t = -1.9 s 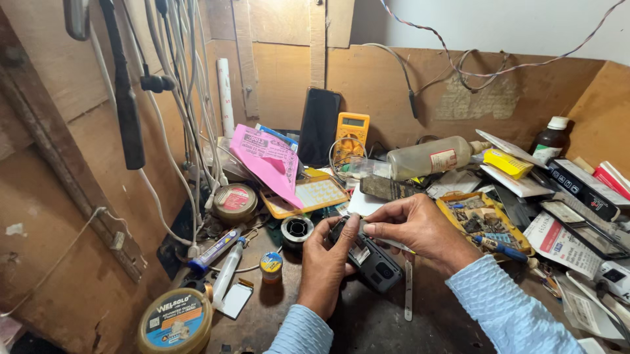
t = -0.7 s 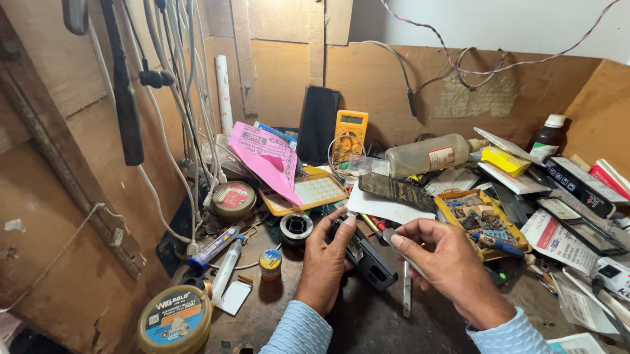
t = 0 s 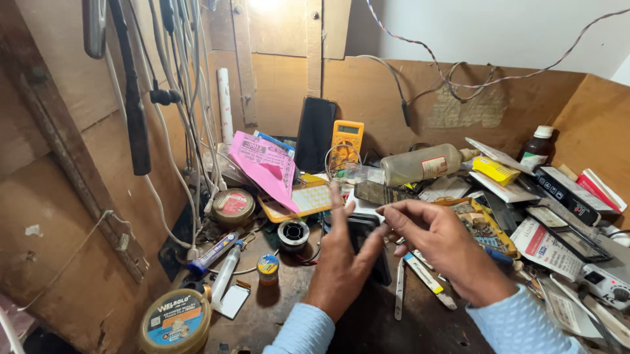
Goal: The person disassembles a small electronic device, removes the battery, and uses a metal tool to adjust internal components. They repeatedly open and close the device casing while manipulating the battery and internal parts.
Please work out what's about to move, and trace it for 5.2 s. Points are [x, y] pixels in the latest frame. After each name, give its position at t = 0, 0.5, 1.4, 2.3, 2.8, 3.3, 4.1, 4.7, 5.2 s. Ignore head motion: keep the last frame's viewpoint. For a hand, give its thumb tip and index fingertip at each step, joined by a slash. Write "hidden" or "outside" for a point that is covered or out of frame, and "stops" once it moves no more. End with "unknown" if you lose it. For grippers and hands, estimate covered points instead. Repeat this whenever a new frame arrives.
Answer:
black keypad phone body: [367, 246] [391, 234] [370, 248] [360, 238] [358, 241] stops
dark gray phone back housing: [372, 250] [393, 237] [371, 241] [364, 233] [363, 236] [364, 237] stops
left hand: [381, 232]/[327, 182] [402, 252]/[377, 174] [334, 241]/[324, 215] [362, 243]/[350, 212] [364, 243]/[353, 214] [358, 236]/[350, 213] [356, 236]/[352, 215] [352, 234]/[349, 213] [354, 239]/[349, 216]
right hand: [391, 216]/[379, 220] [399, 224]/[387, 232] [410, 253]/[398, 243] [373, 250]/[376, 227] [370, 251]/[373, 228] [376, 254]/[381, 228] [379, 259]/[379, 244] [376, 258]/[378, 240] [364, 253]/[373, 229]

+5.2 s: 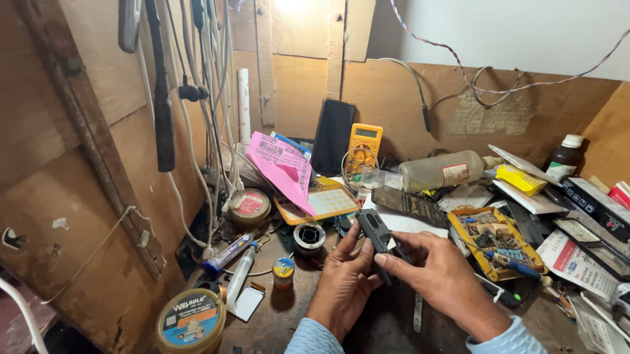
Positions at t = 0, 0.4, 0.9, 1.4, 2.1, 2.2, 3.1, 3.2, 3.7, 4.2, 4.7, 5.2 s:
black keypad phone body: [376, 250] [378, 248] [367, 254] [362, 266] [362, 271] stops
dark gray phone back housing: [382, 245] [383, 245] [369, 251] [363, 264] [363, 269] stops
yellow and white utility knife: hidden hidden [437, 279] [433, 268] [423, 235] [421, 236] [414, 241] [413, 241] [409, 244] [417, 234] [417, 239] [412, 240]
left hand: [369, 244]/[364, 220] [367, 246]/[361, 221] [344, 229]/[365, 225] [356, 227]/[382, 239] [354, 230]/[379, 242] [355, 231]/[380, 243] [356, 232]/[379, 245] [355, 232]/[376, 245] [358, 234]/[384, 246] [355, 232]/[382, 244] [356, 234]/[383, 247] [356, 233]/[377, 251]
right hand: [380, 259]/[389, 235] [374, 264]/[393, 236] [429, 261]/[438, 262] [428, 268]/[438, 268] [396, 231]/[393, 220] [393, 232]/[391, 220] [392, 242]/[385, 220] [392, 248]/[382, 222] [392, 233]/[387, 229] [391, 233]/[386, 221] [392, 234]/[390, 221] [388, 248]/[382, 225]

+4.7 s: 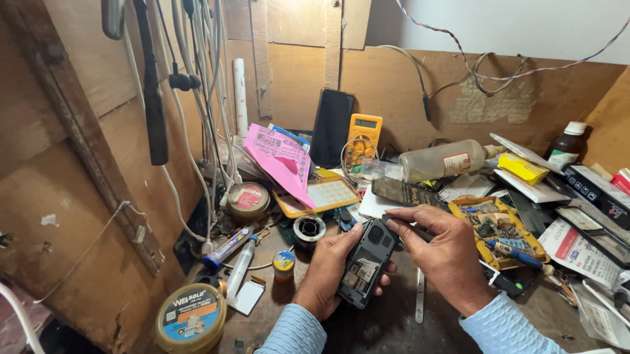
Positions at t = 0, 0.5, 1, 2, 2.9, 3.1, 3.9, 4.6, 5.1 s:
black keypad phone body: [366, 265] [365, 265] [367, 269] [365, 255] [374, 251] [375, 253] [374, 251] [368, 262] [366, 261]
dark gray phone back housing: [367, 264] [367, 263] [370, 267] [370, 252] [382, 245] [383, 244] [398, 227] [429, 249] [429, 250]
yellow and white utility knife: [418, 230] [413, 231] [408, 231] [432, 244] [465, 259] stops
left hand: [357, 225]/[383, 239] [357, 225]/[378, 242] [359, 228]/[383, 247] [348, 224]/[371, 229] [370, 246]/[369, 219] [368, 244]/[367, 217] [368, 245]/[371, 221] [357, 228]/[375, 236] [364, 230]/[372, 232]
right hand: [393, 225]/[391, 213] [389, 240]/[382, 216] [390, 227]/[385, 219] [394, 240]/[404, 225] [376, 262]/[394, 246] [378, 257]/[389, 246] [401, 238]/[422, 222] [423, 266]/[445, 245] [423, 266]/[444, 245]

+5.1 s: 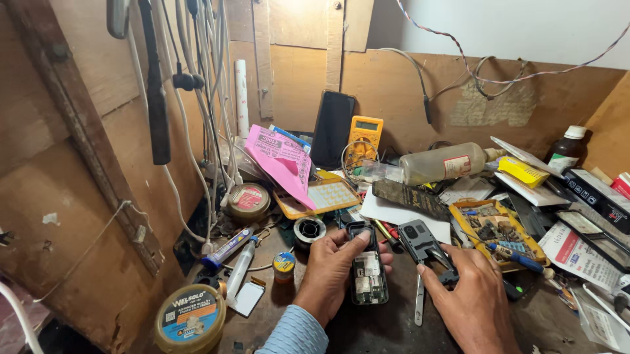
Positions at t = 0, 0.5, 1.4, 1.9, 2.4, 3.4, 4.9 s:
black keypad phone body: [366, 264] [364, 263] [371, 261] [374, 269] [375, 271] [371, 273] [368, 279]
metal tweezers: [419, 296] [419, 296] hidden hidden [472, 292] [408, 253] [381, 251]
left hand: [365, 232]/[372, 235] [358, 227]/[370, 234] [361, 232]/[369, 230] [368, 243]/[364, 225] [369, 243]/[365, 222] [349, 234]/[360, 227] [350, 231]/[360, 229]
right hand: [423, 269]/[444, 247] [413, 271]/[424, 254] [425, 279]/[444, 274] [441, 281]/[459, 283] [481, 296]/[484, 288] [411, 255]/[397, 265] [379, 261]/[383, 255]

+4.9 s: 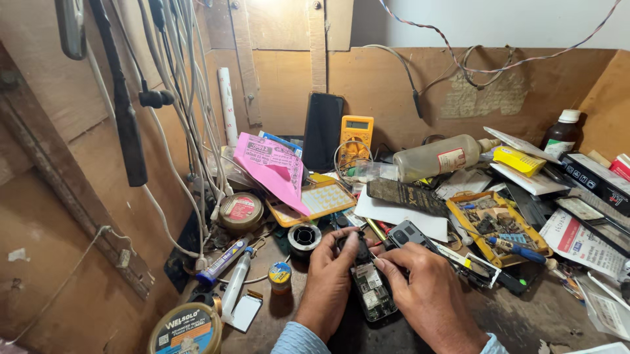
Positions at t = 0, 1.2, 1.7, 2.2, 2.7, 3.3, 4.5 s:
black keypad phone body: [369, 281] [369, 278] [370, 279] [375, 280] [381, 275] [371, 280] [377, 279]
metal tweezers: [375, 257] [373, 255] [381, 253] [391, 257] [399, 257] stops
left hand: [347, 234]/[358, 230] [352, 243]/[357, 228] [356, 242]/[360, 227] [360, 245]/[364, 228] [369, 244]/[369, 229] [361, 249]/[360, 229] [367, 249]/[365, 231]
right hand: [379, 262]/[383, 256] [377, 260]/[384, 256] [384, 259]/[387, 262] [383, 261]/[392, 261] [399, 262]/[408, 264] [388, 258]/[398, 264] [394, 260]/[405, 266]

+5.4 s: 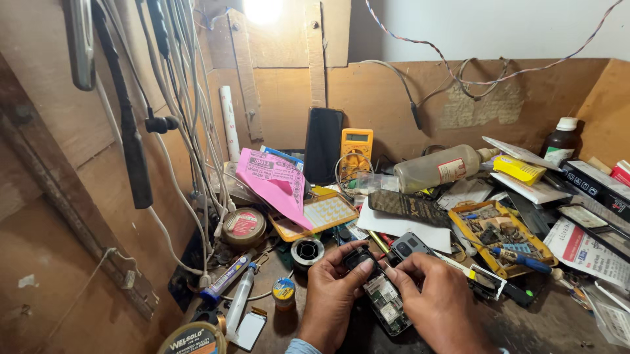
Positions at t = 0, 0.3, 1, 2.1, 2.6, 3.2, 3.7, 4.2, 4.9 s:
metal tweezers: [392, 267] [389, 270] [392, 260] [398, 268] [389, 274] [413, 283] [417, 278] stops
right hand: [387, 269]/[401, 274] [388, 272]/[397, 270] [381, 261]/[394, 269] [391, 272]/[403, 271] [390, 276]/[396, 270] [385, 286]/[396, 287] [386, 280]/[393, 288] stops

